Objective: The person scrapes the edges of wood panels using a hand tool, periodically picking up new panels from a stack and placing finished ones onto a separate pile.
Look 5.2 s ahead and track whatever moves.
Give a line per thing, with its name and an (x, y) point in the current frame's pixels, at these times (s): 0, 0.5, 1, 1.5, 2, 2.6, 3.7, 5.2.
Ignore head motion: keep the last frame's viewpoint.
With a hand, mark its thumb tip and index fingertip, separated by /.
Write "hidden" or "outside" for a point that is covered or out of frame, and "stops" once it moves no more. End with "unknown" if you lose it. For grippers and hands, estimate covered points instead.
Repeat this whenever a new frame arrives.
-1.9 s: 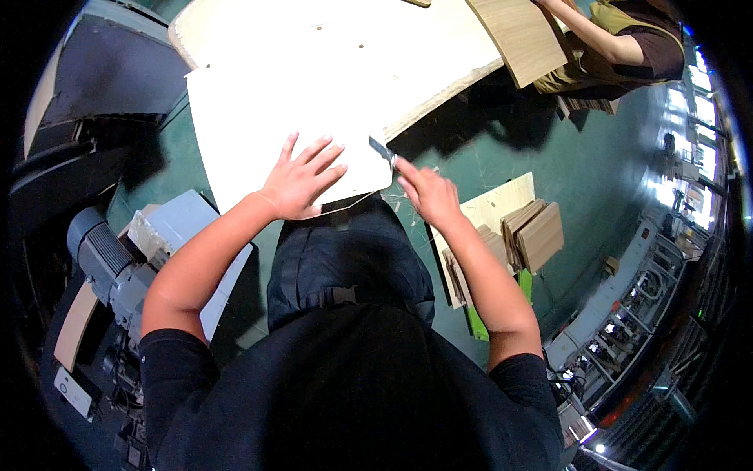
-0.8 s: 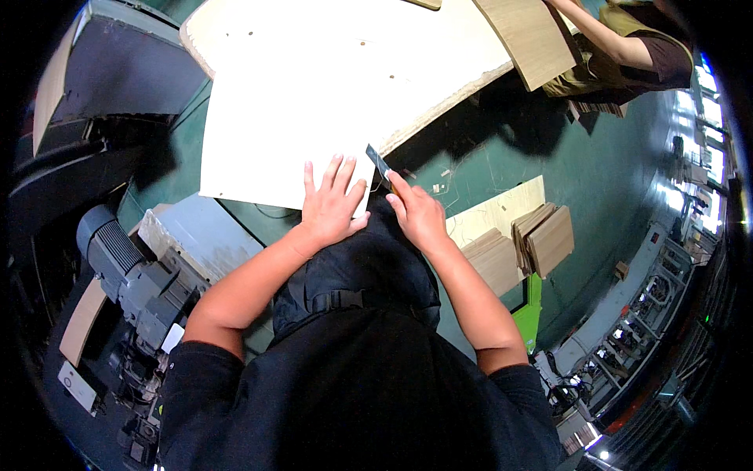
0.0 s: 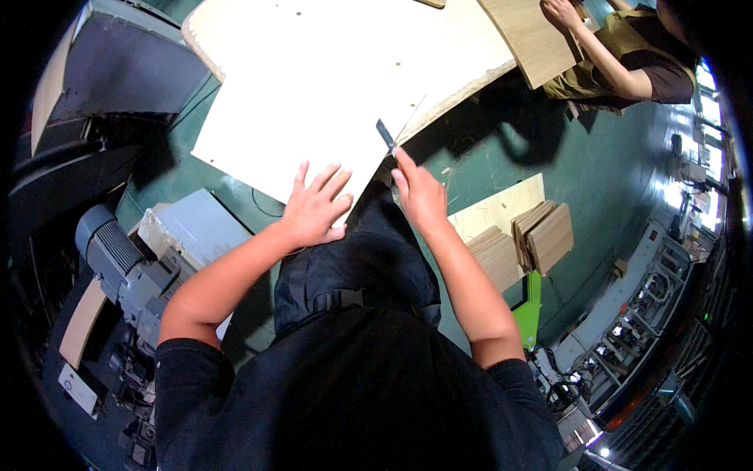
yellow utility knife: (395, 152) (401, 166) (413, 167) (423, 166) (426, 170) (447, 179) (418, 132) (391, 88)
curved wood panel: (306, 130) (302, 134) (306, 120) (308, 121) (307, 121) (296, 125) (296, 122) (293, 119)
left hand: (339, 229)/(346, 200) (314, 239)/(327, 211) (298, 227)/(313, 200) (356, 182)/(362, 140) (346, 191)/(358, 145) (318, 209)/(343, 167) (330, 206)/(353, 165) (332, 208)/(354, 166)
right hand: (394, 175)/(397, 153) (399, 185)/(402, 163) (407, 187)/(414, 164) (419, 185)/(425, 165) (424, 189)/(427, 167) (428, 184)/(442, 170) (407, 146)/(415, 139) (383, 96)/(395, 95)

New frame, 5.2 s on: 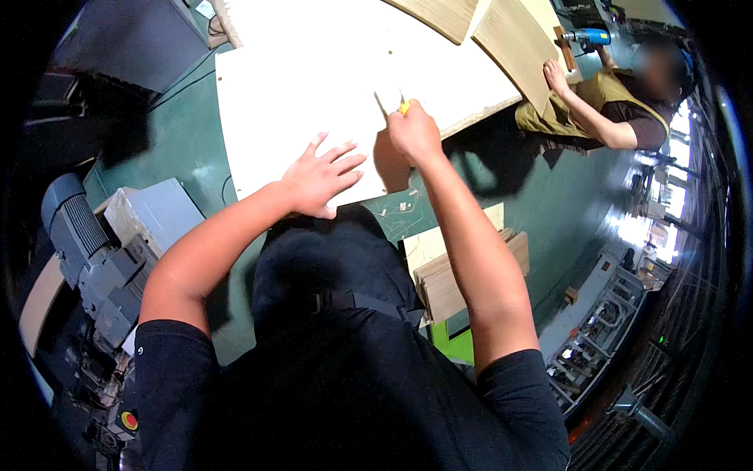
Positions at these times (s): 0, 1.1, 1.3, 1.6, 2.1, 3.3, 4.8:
yellow utility knife: (405, 108) (390, 225) (416, 201) (403, 222) (383, 225) (376, 232) (382, 203)
left hand: (328, 212)/(356, 175) (322, 210)/(350, 174) (321, 210)/(351, 174) (318, 210)/(350, 175) (313, 191)/(340, 164) (329, 210)/(338, 160) (303, 209)/(326, 167)
right hand: (397, 114)/(405, 115) (388, 231)/(400, 218) (409, 210)/(420, 200) (398, 231)/(409, 216) (378, 232)/(388, 219) (373, 241)/(380, 222) (379, 213)/(388, 199)

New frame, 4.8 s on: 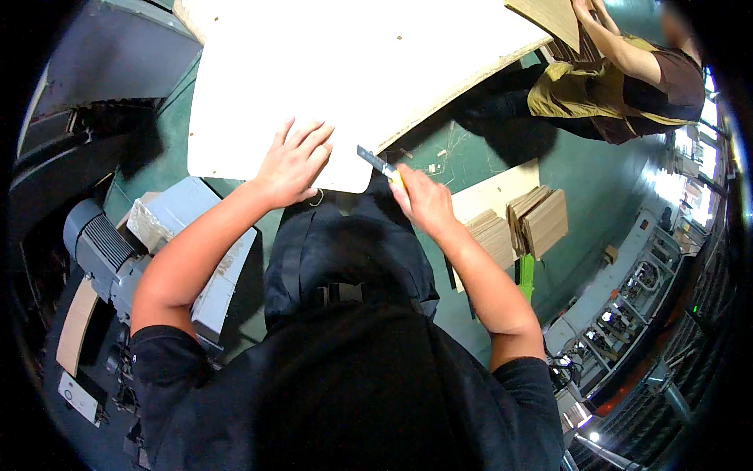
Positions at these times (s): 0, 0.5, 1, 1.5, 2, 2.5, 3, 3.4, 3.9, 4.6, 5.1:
yellow utility knife: (394, 175) (388, 165) (388, 186) (407, 120) (411, 112) (389, 174) (453, 105) (449, 147) (443, 189) (475, 75) (489, 90)
curved wood panel: (287, 106) (280, 125) (283, 122) (281, 124) (283, 124) (275, 136) (277, 134) (273, 134) (353, 62) (394, 4) (373, 12)
left hand: (310, 193)/(326, 146) (293, 215)/(311, 171) (294, 212)/(311, 169) (297, 213)/(314, 169) (290, 217)/(309, 178) (271, 233)/(291, 200) (267, 232)/(288, 200) (276, 230)/(295, 200) (322, 136)/(348, 113) (377, 46)/(414, 25) (392, 74)/(426, 46)
right hand: (392, 187)/(401, 170) (386, 175)/(397, 163) (385, 196)/(397, 184) (402, 129)/(419, 131) (405, 125)/(422, 128) (382, 183)/(397, 179) (442, 110)/(455, 113) (439, 273)/(446, 280) (430, 191)/(439, 195) (457, 80)/(467, 48) (473, 89)/(468, 62)

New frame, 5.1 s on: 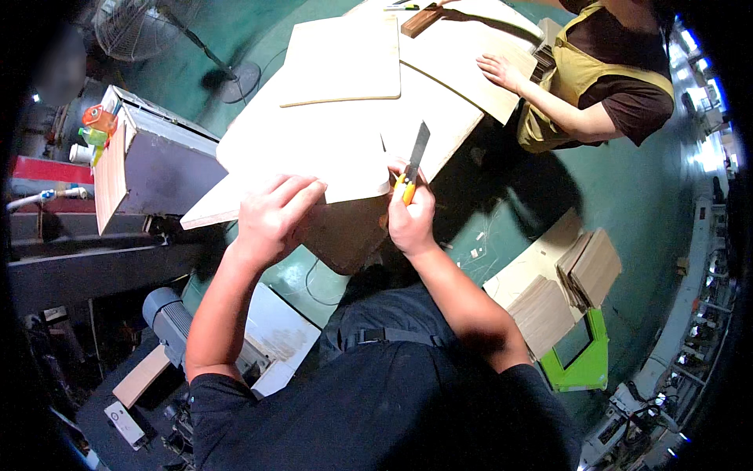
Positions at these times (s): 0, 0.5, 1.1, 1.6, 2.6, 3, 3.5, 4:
yellow utility knife: (409, 180) (413, 176) (410, 168) (413, 221) (404, 253) (407, 248) stops
curved wood panel: (300, 171) (302, 164) (302, 158) (308, 200) (320, 194) stops
left hand: (315, 204)/(320, 184) (319, 201)/(320, 184) (317, 190)/(319, 171) (343, 257)/(354, 242) (391, 243)/(399, 220) (394, 241)/(396, 225) (395, 240)/(397, 224) (396, 230)/(398, 216)
right hand: (396, 186)/(387, 167) (400, 178)/(391, 162) (400, 167)/(390, 151) (398, 226)/(390, 206) (402, 233)/(396, 236) stops

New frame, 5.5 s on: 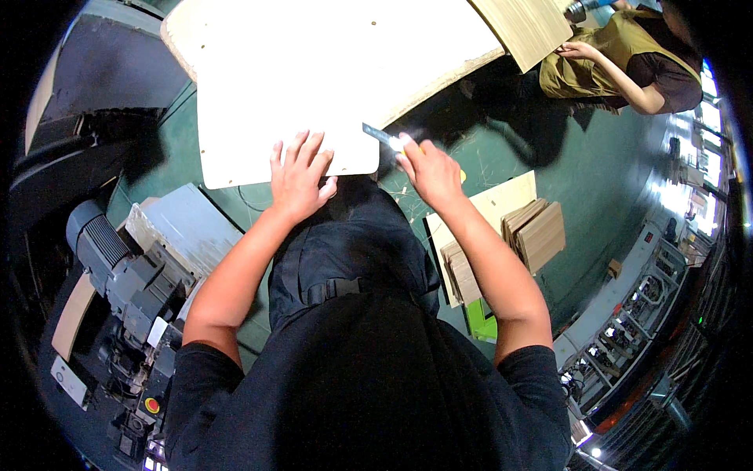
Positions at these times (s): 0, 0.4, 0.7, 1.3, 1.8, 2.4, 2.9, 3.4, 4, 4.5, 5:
yellow utility knife: (406, 150) (415, 117) (408, 155) (406, 137) outside (478, 244) (459, 271) (436, 278) (411, 286) (405, 282) (428, 245)
curved wood panel: (288, 112) (289, 104) (290, 110) (282, 97) outside outside outside outside outside stops
left hand: (330, 180)/(329, 153) (328, 198)/(336, 176) (317, 226)/(318, 223) (196, 186)/(186, 177) (129, 38)/(121, 29) outside outside outside outside (461, 210)/(465, 211) (418, 232)/(408, 220)
right hand: (399, 159)/(404, 138) (394, 121)/(410, 117) (385, 155)/(394, 162) (384, 147)/(390, 124) outside (468, 244)/(475, 244) (445, 267)/(446, 268) (433, 263)/(433, 266) (404, 283)/(401, 287) (408, 274)/(401, 275) (436, 249)/(432, 245)

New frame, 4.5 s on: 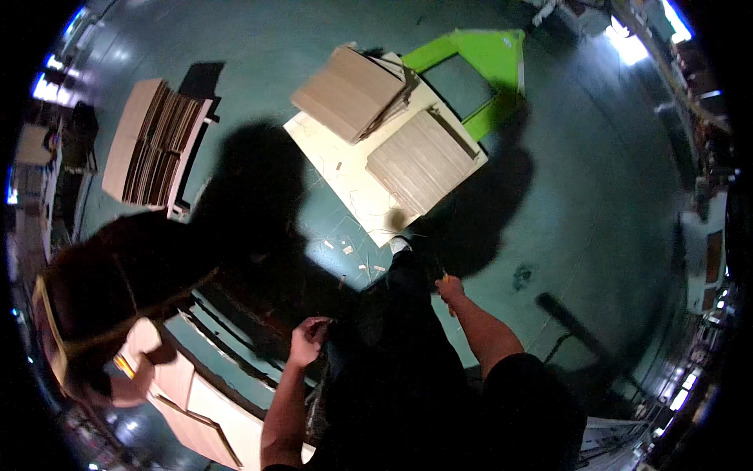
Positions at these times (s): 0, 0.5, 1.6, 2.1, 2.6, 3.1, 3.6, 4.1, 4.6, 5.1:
yellow utility knife: (446, 280) (411, 230) (420, 231) (432, 207) (503, 189) (536, 348) outside (278, 425) (289, 407) (300, 406)
curved wood panel: (424, 161) (424, 161) (431, 153) (436, 138) (469, 139) (448, 283) outside outside outside (292, 454)
left hand: (324, 327)/(325, 318) (369, 331)/(364, 331) (369, 339)/(367, 339) (374, 337)/(371, 336) (412, 270)/(413, 269) (417, 340)/(409, 313) outside outside outside (249, 451)/(239, 445)
right hand: (435, 281)/(439, 286) (414, 216)/(412, 221) (426, 216)/(423, 219) (426, 194)/(430, 194) (497, 165)/(499, 166) (527, 352)/(525, 333) outside (286, 429)/(273, 433) (294, 418)/(295, 409) (302, 414)/(307, 409)

